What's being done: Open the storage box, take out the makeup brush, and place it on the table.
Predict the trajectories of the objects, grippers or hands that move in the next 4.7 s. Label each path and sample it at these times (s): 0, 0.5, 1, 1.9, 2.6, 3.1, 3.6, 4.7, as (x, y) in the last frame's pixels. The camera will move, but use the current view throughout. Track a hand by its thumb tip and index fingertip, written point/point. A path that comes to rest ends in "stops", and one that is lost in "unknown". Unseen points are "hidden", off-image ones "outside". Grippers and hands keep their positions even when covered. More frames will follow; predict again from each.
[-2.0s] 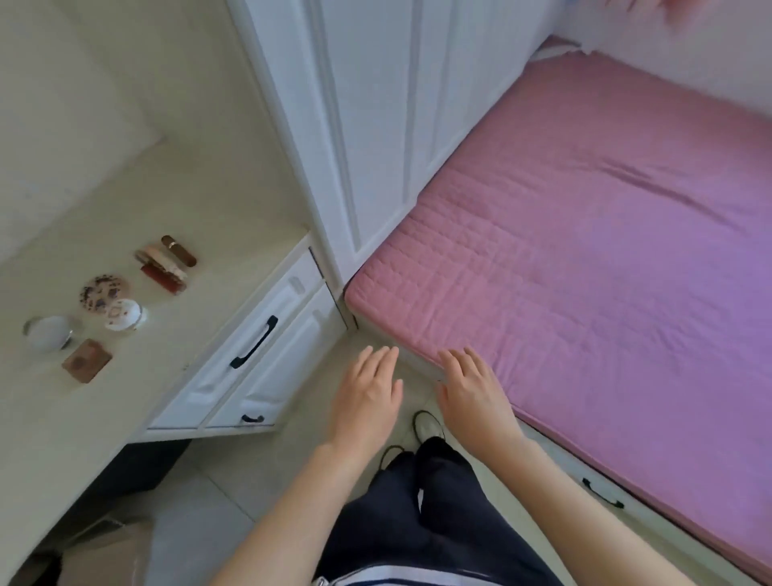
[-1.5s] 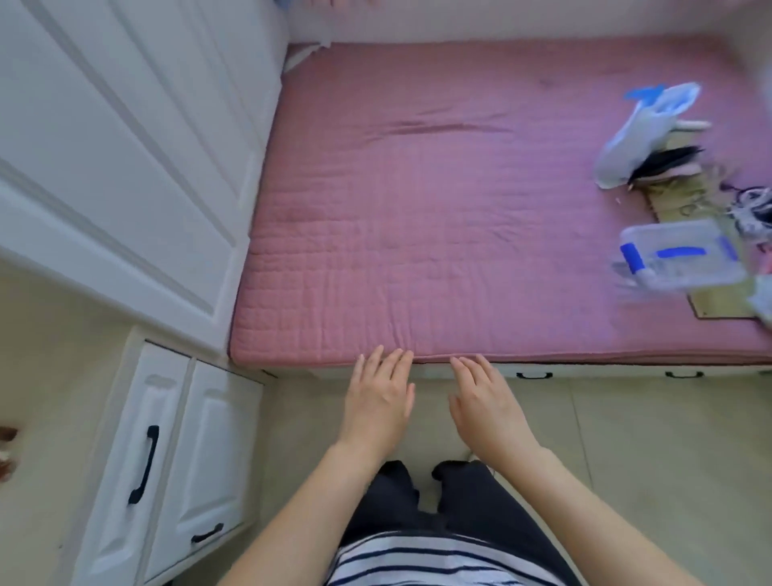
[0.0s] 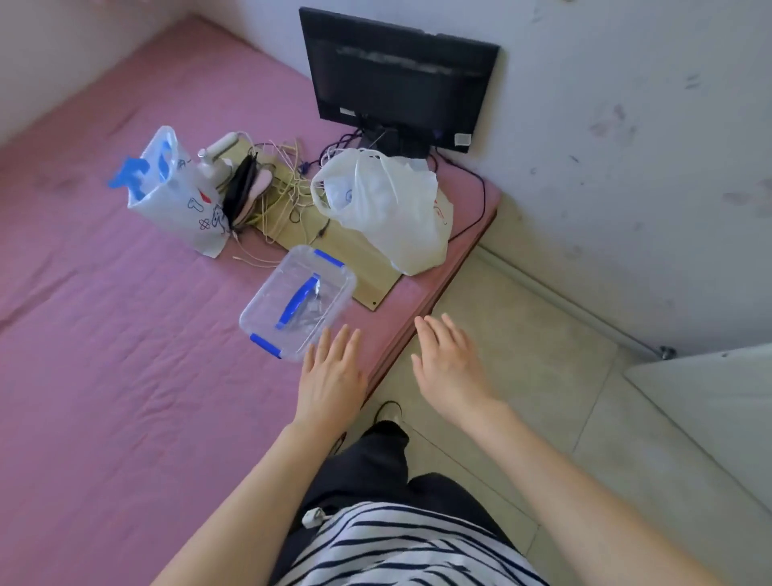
clear lid with blue handle: (298, 301) (298, 301) (298, 301) (299, 303) (300, 304) (305, 307) (303, 304) (240, 261)
left hand: (359, 364)/(353, 326) (340, 293)/(326, 268) (320, 314)/(299, 307) (262, 339)/(259, 344) (252, 351)/(268, 350) (256, 356)/(242, 358) (295, 312)/(276, 301) (232, 264)/(222, 260)
right hand: (415, 352)/(422, 316) (386, 257)/(377, 232) (361, 252)/(348, 238) (319, 262)/(318, 246) (327, 258)/(318, 246) (338, 253)/(333, 249) (313, 295)/(296, 282) (245, 248)/(236, 241)

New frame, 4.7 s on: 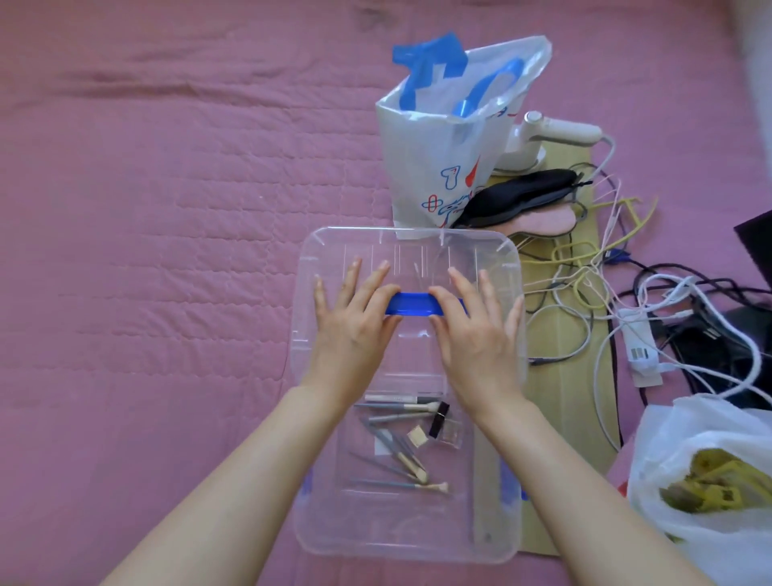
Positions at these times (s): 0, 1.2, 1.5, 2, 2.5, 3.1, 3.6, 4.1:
left hand: (394, 318)/(390, 296) (391, 308)/(394, 279) (383, 329)/(382, 304) (375, 450)/(379, 438) (392, 462)/(409, 429) (399, 446)/(402, 432) (408, 459)/(415, 437) (373, 448)/(387, 419)
right hand: (434, 318)/(436, 292) (428, 317)/(418, 284) (428, 330)/(424, 290) (447, 465)/(438, 428) (458, 473)/(450, 428) (450, 478)/(449, 469) (448, 454)/(446, 428) (438, 474)/(437, 455)

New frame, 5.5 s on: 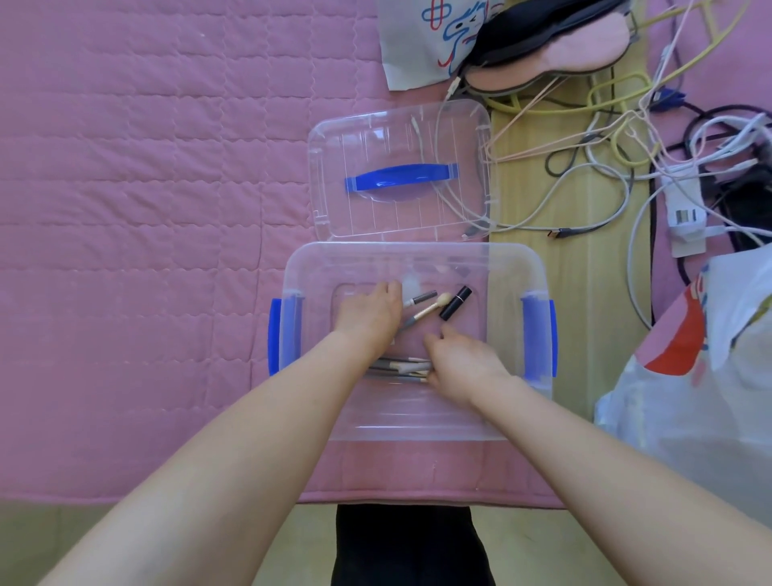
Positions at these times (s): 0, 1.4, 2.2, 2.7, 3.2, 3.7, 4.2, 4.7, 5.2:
white cosmetic pen with dark cap: (403, 304) (384, 315) outside hidden hidden hidden hidden hidden hidden
black lipstick tube: (455, 303) (439, 330) outside hidden hidden hidden hidden hidden hidden
left hand: (388, 313)/(387, 294) (378, 323)/(376, 336) outside unknown
right hand: (429, 367)/(434, 347) (437, 336)/(441, 331) (644, 540)/(655, 578) unknown

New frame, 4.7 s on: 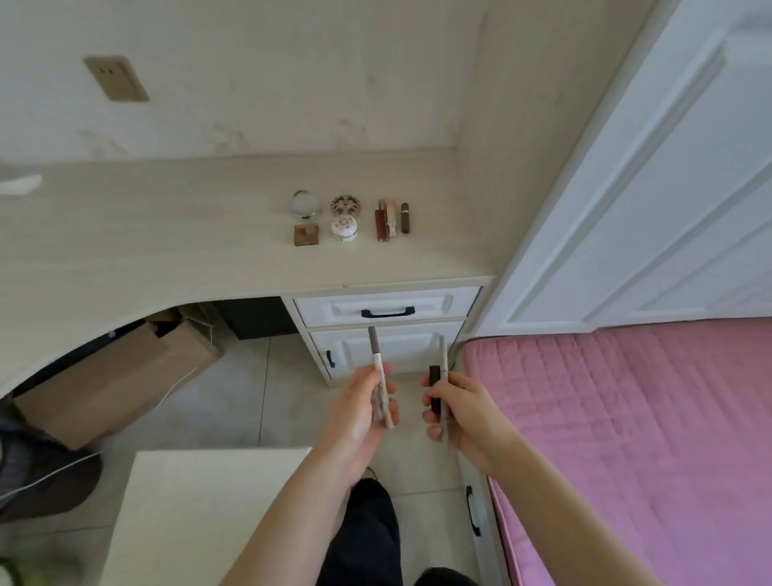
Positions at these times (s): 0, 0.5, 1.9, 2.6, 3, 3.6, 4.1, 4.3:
white cosmetic pen with dark cap: (379, 366) (394, 261) (431, 225) (411, 215) stops
black lipstick tube: (434, 387) (430, 272) (437, 234) (416, 219) stops
slim gray cosmetic pencil: (444, 387) (437, 264) (442, 222) (424, 219) stops
small clear eyeshadow case: hidden hidden hidden (418, 233) (413, 251) stops
left hand: (382, 372)/(398, 371) (405, 256)/(402, 261) (427, 213)/(422, 222) (415, 232)/(420, 222) (413, 258)/(421, 238) (411, 248)/(421, 236) (410, 251)/(418, 240) (410, 253)/(416, 241)
right hand: (426, 396)/(419, 389) (425, 274)/(419, 267) (438, 221)/(444, 226) (453, 235)/(443, 225) (431, 247)/(429, 229) (431, 233)/(428, 228) stops

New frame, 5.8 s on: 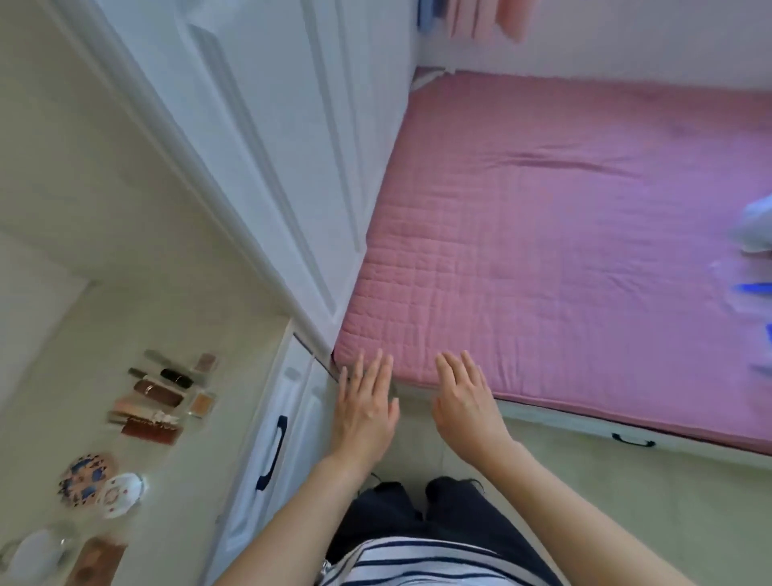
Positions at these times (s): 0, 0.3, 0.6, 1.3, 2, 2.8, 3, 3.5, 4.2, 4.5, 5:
left hand: (395, 395)/(387, 352) (505, 390)/(502, 347) (580, 395)/(588, 354) (714, 394)/(748, 381) outside outside outside outside outside outside outside
right hand: (439, 389)/(441, 350) (543, 396)/(550, 355) (619, 409)/(641, 377) outside outside outside outside outside outside outside outside

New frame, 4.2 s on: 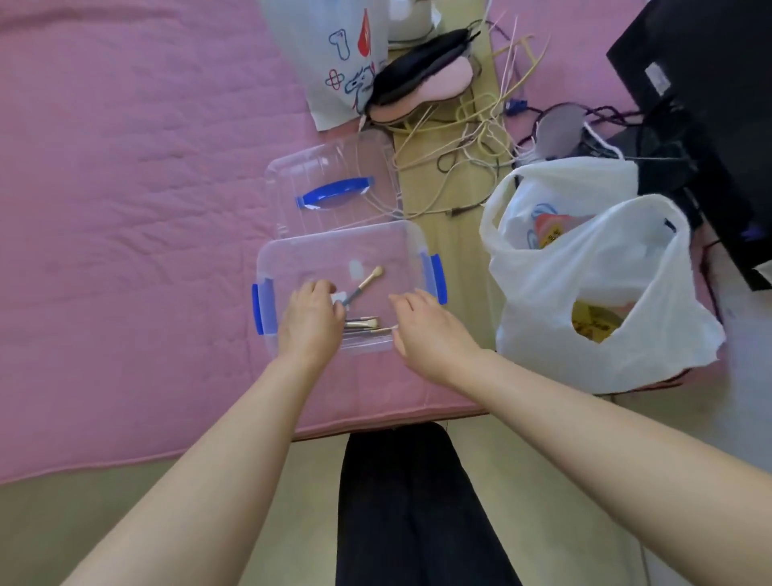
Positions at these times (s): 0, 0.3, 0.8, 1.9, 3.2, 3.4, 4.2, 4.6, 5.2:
gray makeup brush with fluffy cream tip: (362, 288) (362, 284) (366, 285) (340, 287) (348, 313) (352, 319) (336, 305) (301, 312) (139, 580)
bunch of gray makeup brushes: (361, 326) (361, 326) (361, 326) (355, 299) (354, 295) (354, 298) (363, 291) (348, 310) outside
thin gray makeup brush: hidden hidden hidden hidden (354, 332) (352, 335) (340, 304) (309, 316) outside
left hand: (332, 300)/(328, 290) (344, 295)/(349, 286) (349, 287)/(349, 286) (334, 295)/(329, 302) (328, 321)/(335, 320) (326, 322)/(335, 322) (329, 317)/(325, 315) (307, 326)/(312, 336) outside
right hand: (400, 328)/(398, 303) (379, 313)/(381, 304) (386, 319)/(385, 315) (364, 302)/(366, 298) (374, 301)/(380, 296) (373, 304)/(380, 296) (372, 302)/(381, 311) (373, 328)/(368, 344) outside

